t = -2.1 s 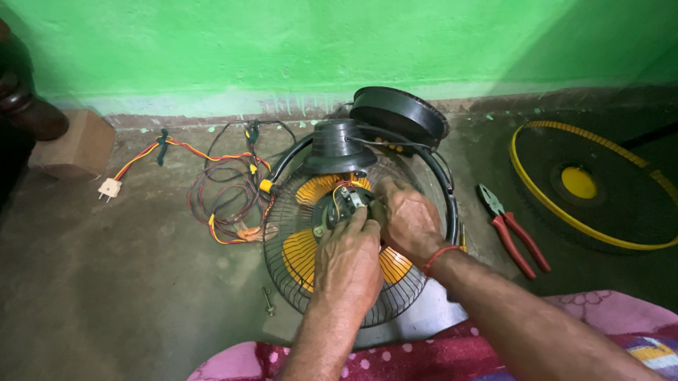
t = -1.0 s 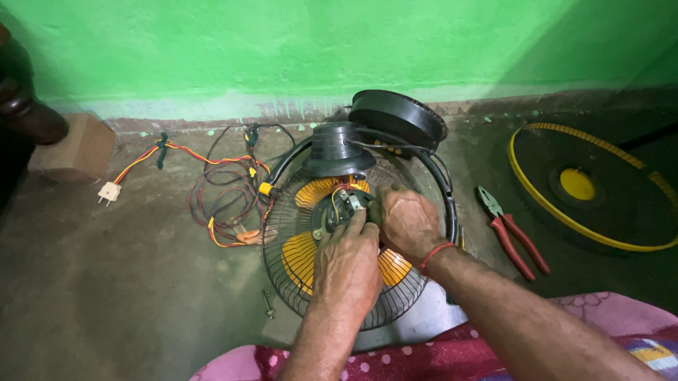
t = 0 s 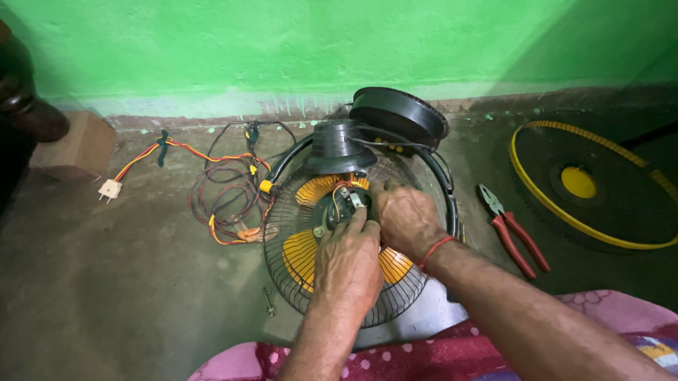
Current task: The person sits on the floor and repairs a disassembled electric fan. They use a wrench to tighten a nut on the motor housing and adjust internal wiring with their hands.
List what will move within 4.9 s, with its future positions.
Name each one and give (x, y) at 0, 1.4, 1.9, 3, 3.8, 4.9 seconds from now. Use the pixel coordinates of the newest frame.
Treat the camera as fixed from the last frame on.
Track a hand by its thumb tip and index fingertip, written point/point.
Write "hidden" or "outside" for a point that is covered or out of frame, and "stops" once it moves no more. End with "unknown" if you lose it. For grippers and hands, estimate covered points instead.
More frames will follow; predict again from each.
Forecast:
small silver wrench: hidden hidden hidden (376, 252) (356, 267) (356, 267)
left hand: (364, 251)/(371, 230) (364, 252)/(370, 226) (363, 254)/(369, 229) (349, 236)/(357, 227) (330, 219)/(329, 209) (327, 236)/(325, 217)
right hand: (377, 215)/(379, 192) (373, 219)/(378, 203) (373, 214)/(377, 199) (377, 209)/(375, 198) (339, 210)/(340, 212) (351, 212)/(348, 205)

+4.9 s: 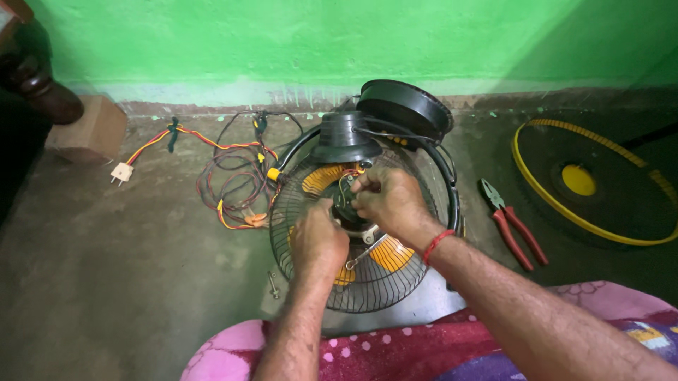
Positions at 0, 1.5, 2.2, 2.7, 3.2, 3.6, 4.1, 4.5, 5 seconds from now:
right hand: (357, 199)/(355, 192) (339, 196)/(338, 192) (343, 190)/(340, 185) (335, 209)/(333, 203) (335, 209)/(328, 198) (335, 209)/(334, 200) stops

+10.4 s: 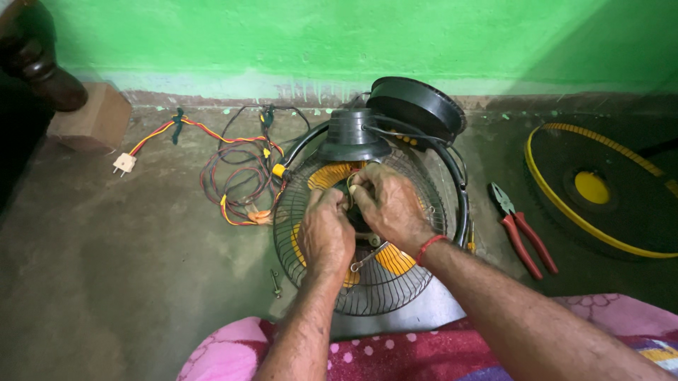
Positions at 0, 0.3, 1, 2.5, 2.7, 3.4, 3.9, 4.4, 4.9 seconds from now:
right hand: (357, 190)/(360, 184) (356, 190)/(359, 184) (348, 206)/(346, 199) (339, 217)/(348, 200) (339, 220)/(346, 204) (340, 220)/(348, 203) (339, 218)/(346, 201) (344, 211)/(349, 201) (342, 216)/(349, 202)

